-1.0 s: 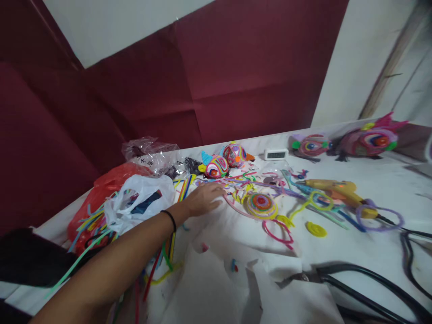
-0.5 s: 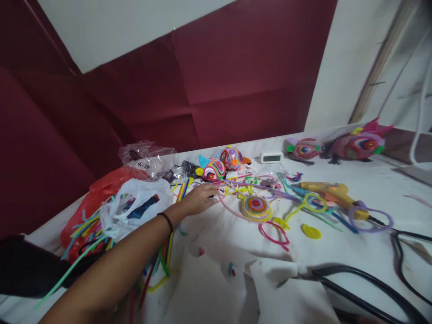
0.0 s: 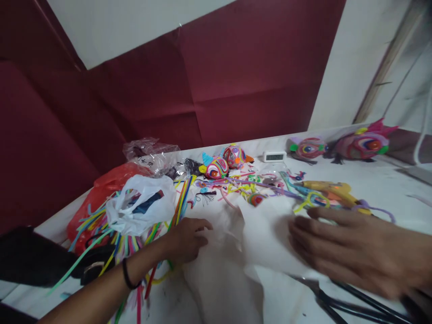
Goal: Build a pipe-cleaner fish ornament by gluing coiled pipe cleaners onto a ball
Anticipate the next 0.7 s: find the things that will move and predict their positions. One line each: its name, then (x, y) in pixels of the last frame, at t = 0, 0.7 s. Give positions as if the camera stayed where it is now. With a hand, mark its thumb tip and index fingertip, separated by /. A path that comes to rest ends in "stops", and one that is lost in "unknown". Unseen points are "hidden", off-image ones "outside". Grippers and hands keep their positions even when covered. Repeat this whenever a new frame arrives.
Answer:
left hand: (203, 240)/(211, 232) (198, 249)/(202, 224)
right hand: (322, 264)/(289, 256) (266, 295)/(255, 288)

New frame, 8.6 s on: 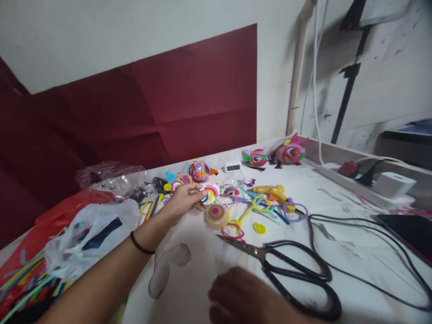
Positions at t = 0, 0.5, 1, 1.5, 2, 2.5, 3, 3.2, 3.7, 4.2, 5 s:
rainbow pipe-cleaner fin with paper backing: (209, 193) (217, 213) (223, 203) (218, 206) (222, 210) (224, 214) (225, 221) (226, 221) (227, 215) (226, 202) (217, 209)
left hand: (212, 194)/(205, 195) (218, 209)/(215, 215) (219, 204)/(217, 209) (220, 208)/(215, 216) (219, 211)/(219, 225) (221, 215)/(224, 230) (219, 217)/(221, 233) (220, 218)/(221, 233) (222, 215)/(222, 230) (213, 206)/(214, 215) (215, 205)/(212, 199)
right hand: (209, 315)/(213, 317) (222, 210)/(229, 221) (223, 199)/(231, 203) (224, 206)/(227, 211) (227, 209)/(226, 215) (225, 215)/(226, 222) (226, 216)/(228, 225) (226, 217)/(228, 226) (233, 209)/(232, 219) (235, 193)/(237, 201) (227, 212)/(219, 210)

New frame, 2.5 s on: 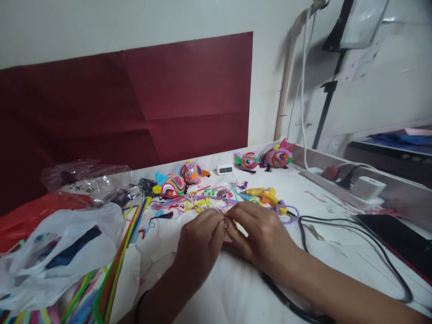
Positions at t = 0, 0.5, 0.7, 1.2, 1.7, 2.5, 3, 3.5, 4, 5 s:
rainbow pipe-cleaner fin with paper backing: (225, 219) (226, 226) (227, 227) (228, 219) (226, 206) (218, 213) (221, 215) (224, 229) (222, 231) (320, 196)
left hand: (221, 220)/(225, 237) (218, 222)/(221, 240) (219, 223)/(221, 240) (222, 220)/(223, 237) (212, 210)/(213, 220) (215, 209)/(210, 202) (212, 208)/(213, 204) (217, 217)/(218, 216) (223, 220)/(227, 227) (200, 206)/(205, 212)
right hand: (227, 220)/(226, 228) (228, 221)/(229, 231) (228, 222)/(229, 231) (234, 213)/(233, 224) (236, 196)/(238, 204) (230, 216)/(222, 215) (221, 212)/(222, 211) (223, 218)/(214, 214) (226, 224)/(218, 225) (308, 186)/(309, 182)

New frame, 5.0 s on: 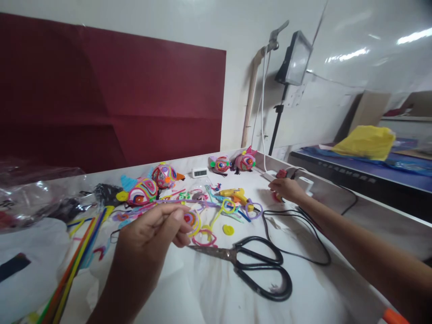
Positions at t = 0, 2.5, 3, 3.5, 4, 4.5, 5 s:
long hot-pink pipe cleaner: hidden hidden outside outside outside hidden (114, 308)
left hand: (183, 210)/(187, 216) outside outside outside outside unknown

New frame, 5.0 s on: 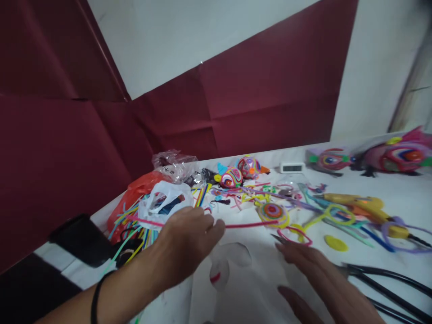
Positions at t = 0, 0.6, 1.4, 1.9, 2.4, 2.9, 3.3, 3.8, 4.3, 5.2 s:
long hot-pink pipe cleaner: (226, 226) (237, 255) (238, 282) (247, 276) (243, 266) (245, 259) (231, 279) (243, 272) (251, 267) (250, 225)
left hand: (217, 229)/(216, 232) (228, 253)/(231, 263) (231, 284)/(235, 281) (239, 272)/(239, 275) (235, 265)/(240, 267) (244, 261)/(245, 274) (258, 247)/(253, 254) (264, 241)/(260, 247) (265, 242)/(262, 251) (258, 203)/(253, 210)
right hand: (285, 289)/(275, 250) (291, 266)/(280, 274) unknown

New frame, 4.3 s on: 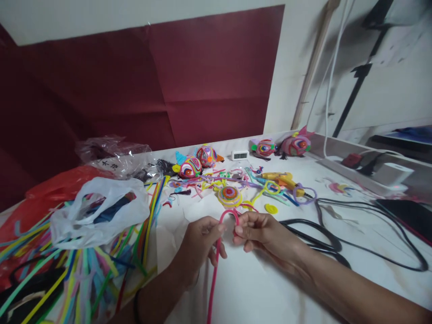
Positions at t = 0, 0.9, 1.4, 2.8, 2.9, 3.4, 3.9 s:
long hot-pink pipe cleaner: (217, 254) (216, 212) (234, 191) (247, 192) (245, 192) (247, 190) (249, 188)
left hand: (228, 225)/(226, 234) (223, 187)/(217, 196) (248, 157)/(233, 165) (246, 164)/(235, 168) (246, 164)/(235, 169) (246, 162)/(235, 167) (250, 164)/(241, 167)
right hand: (234, 235)/(239, 228) (226, 190)/(231, 189) (249, 155)/(245, 161) (244, 157)/(247, 162) (244, 157)/(246, 163) (243, 158)/(245, 165) (244, 159)/(244, 166)

